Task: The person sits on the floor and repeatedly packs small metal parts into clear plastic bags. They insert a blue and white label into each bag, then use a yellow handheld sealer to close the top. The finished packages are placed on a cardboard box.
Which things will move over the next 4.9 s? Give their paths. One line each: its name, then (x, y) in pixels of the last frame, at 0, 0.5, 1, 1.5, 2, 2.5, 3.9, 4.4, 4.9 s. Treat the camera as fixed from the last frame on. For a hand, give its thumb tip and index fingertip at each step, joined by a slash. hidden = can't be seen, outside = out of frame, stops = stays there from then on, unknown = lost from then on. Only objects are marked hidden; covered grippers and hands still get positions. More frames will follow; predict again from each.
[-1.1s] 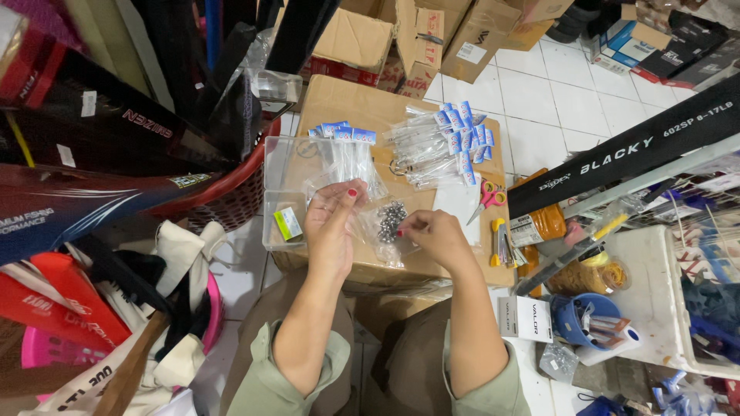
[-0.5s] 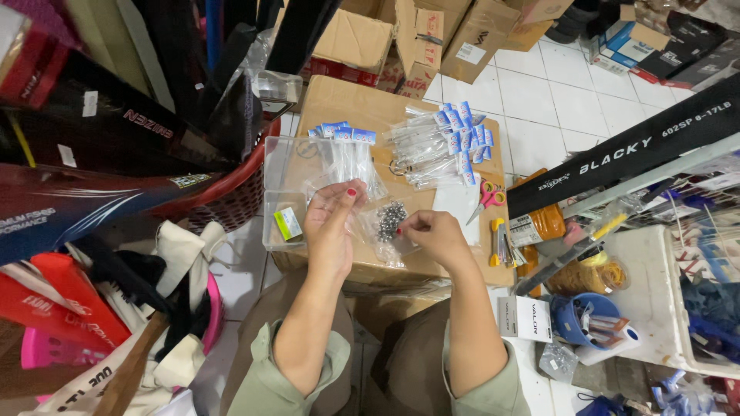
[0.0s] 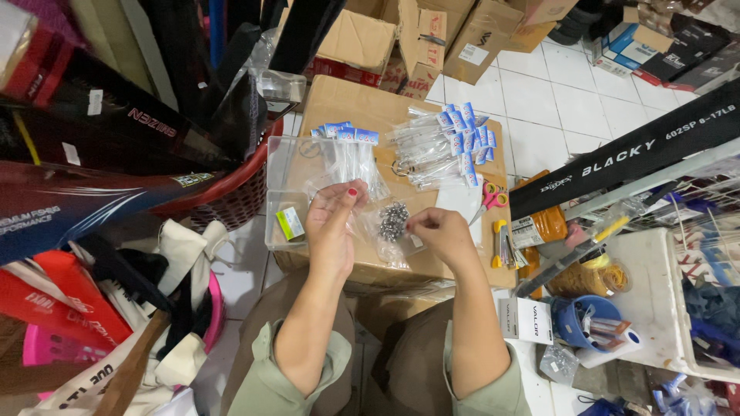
small clear plastic bag: (343, 210) (344, 210) (344, 211) (343, 210) (345, 212) (346, 212) (410, 253) (408, 248) (363, 221)
small metal swivel: hidden hidden hidden hidden (405, 220) (408, 214) hidden (395, 229) (368, 242)
left hand: (352, 191)/(345, 186) (353, 190)/(345, 186) (351, 190)/(344, 187) (351, 189)/(343, 188) (350, 189)/(344, 188) (350, 189)/(344, 188) (434, 270)/(433, 250) (422, 245)/(425, 228) (350, 207)/(350, 190)
right hand: (412, 230)/(407, 223) (412, 237)/(407, 231) (421, 228)/(416, 221) (420, 238)/(412, 231) (413, 227)/(410, 221) (410, 222)/(411, 215) (423, 240)/(419, 236) (433, 224)/(425, 219) (403, 251)/(404, 233)

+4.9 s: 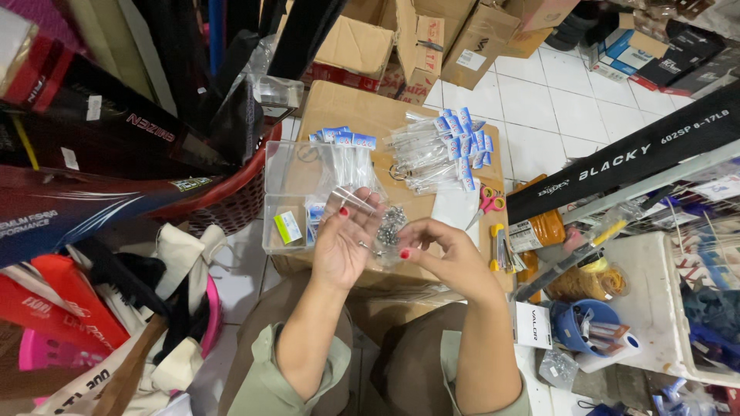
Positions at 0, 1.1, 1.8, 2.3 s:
small clear plastic bag: (360, 224) (392, 226) (405, 186) (401, 216)
left hand: (346, 211)/(347, 194) (378, 209)/(377, 199) (382, 213)/(373, 194) (389, 219)/(378, 197)
right hand: (399, 254)/(400, 237) (410, 225)/(414, 211) (415, 223)/(420, 211) (415, 230)/(422, 211)

